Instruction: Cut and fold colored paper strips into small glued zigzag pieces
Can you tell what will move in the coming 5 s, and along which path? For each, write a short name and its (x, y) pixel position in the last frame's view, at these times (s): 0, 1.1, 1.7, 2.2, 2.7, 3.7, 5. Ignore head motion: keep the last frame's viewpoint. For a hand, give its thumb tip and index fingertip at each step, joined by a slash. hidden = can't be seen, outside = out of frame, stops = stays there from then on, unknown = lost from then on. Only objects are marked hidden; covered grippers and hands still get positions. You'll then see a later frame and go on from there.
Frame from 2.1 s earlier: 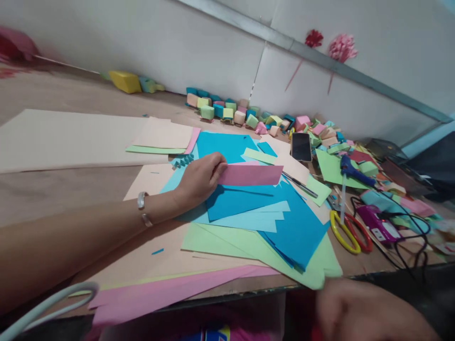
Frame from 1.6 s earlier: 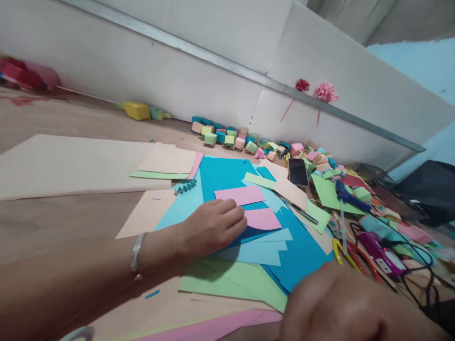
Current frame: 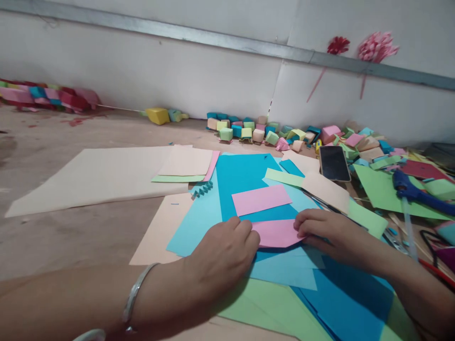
pink paper strip: (272, 234) (277, 225) (274, 222) (270, 222) (274, 212) (274, 207) (274, 220)
left hand: (241, 246)/(245, 254) (254, 225)/(245, 233) (248, 217)/(250, 225) (263, 234)/(258, 216) (258, 217)/(251, 214) (257, 213)/(249, 218) (255, 213)/(254, 225)
right hand: (303, 237)/(301, 242) (310, 228)/(310, 232) (308, 221)/(307, 225) (304, 222)/(305, 227) (306, 224)/(302, 219) (305, 214)/(300, 213) (303, 221)/(297, 226)

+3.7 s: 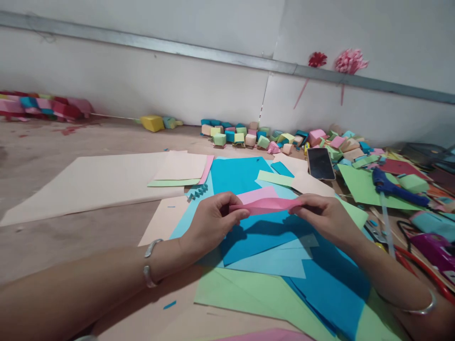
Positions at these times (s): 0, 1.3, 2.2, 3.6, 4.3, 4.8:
pink paper strip: (264, 206) (265, 217) (264, 229) (261, 228) (262, 230) (272, 229)
left hand: (248, 212)/(242, 216) (247, 212)/(247, 223) (244, 225)/(244, 227) (296, 290)/(278, 234) (229, 296)/(214, 261) (273, 257)/(269, 240)
right hand: (293, 210)/(289, 210) (291, 216)/(286, 222) (286, 226)/(286, 229) (296, 228)/(292, 233) (298, 228)/(295, 234) (294, 229)/(293, 232)

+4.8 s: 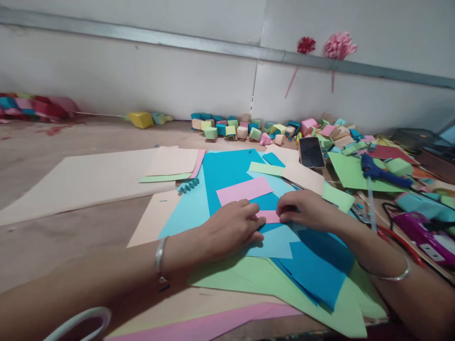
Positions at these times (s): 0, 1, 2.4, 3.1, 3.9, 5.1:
left hand: (263, 242)/(259, 228) (259, 229)/(250, 222) (249, 205)/(250, 208) (267, 256)/(279, 217) (262, 272)/(254, 228) (255, 222)/(256, 217)
right hand: (283, 216)/(282, 219) (281, 219)/(278, 216) (280, 214)/(286, 221) (286, 217)/(287, 214) (279, 219)/(279, 222) (388, 246)/(379, 219)

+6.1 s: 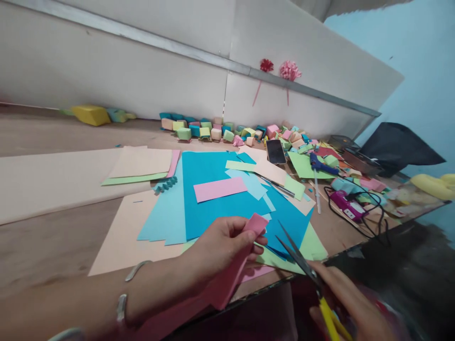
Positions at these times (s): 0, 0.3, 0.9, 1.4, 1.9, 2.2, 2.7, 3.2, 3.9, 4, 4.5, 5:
pink paper strip: (238, 260) (235, 272) (230, 281) (226, 283) (224, 284) (223, 285) (201, 218) (194, 211) stops
scissors with yellow and red handles: (306, 252) (299, 278) (291, 276) (287, 274) (286, 272) (286, 272) (257, 208) (237, 196) (240, 197) (240, 197) (241, 198) (292, 163)
left hand: (270, 228)/(262, 238) (279, 242)/(267, 246) (272, 255)/(271, 258) (265, 252)/(269, 254) (269, 246)/(270, 259) (272, 243)/(269, 259) (236, 197)/(238, 199) (225, 182)/(225, 189) (224, 186)/(226, 192) (223, 187)/(225, 192) (224, 184)/(223, 192) (227, 186)/(224, 193)

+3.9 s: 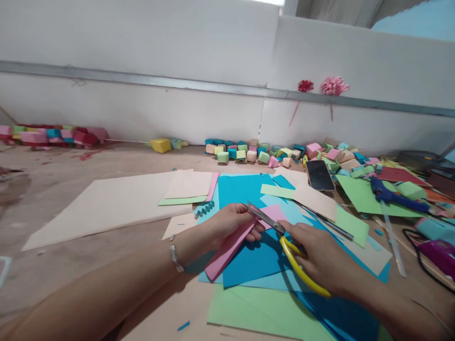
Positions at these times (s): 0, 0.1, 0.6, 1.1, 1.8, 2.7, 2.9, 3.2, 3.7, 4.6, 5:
pink paper strip: (231, 245) (231, 246) (230, 244) (230, 246) (229, 244) (266, 240) (266, 238) (266, 246) (275, 239) (265, 215) (271, 215)
scissors with yellow and red handles: (282, 233) (281, 233) (283, 235) (353, 197) (367, 241) (370, 243) stops
left hand: (262, 216)/(264, 222) (262, 217)/(263, 222) (262, 214)/(261, 221) (266, 217)/(262, 224) (263, 229)/(271, 219) (264, 241)/(251, 249) (259, 236)/(243, 245) (251, 247)/(246, 248) (268, 256)/(271, 231) (272, 215)/(279, 218) (260, 223)/(264, 214)
right hand: (294, 251)/(276, 226) (294, 251)/(276, 227) (291, 249)/(278, 234) (345, 214)/(344, 188) (346, 238)/(336, 230) (281, 240)/(285, 242) (283, 238)/(289, 245) (288, 244)/(293, 249) (288, 233)/(295, 243) (273, 242)/(277, 242) (295, 229)/(283, 226)

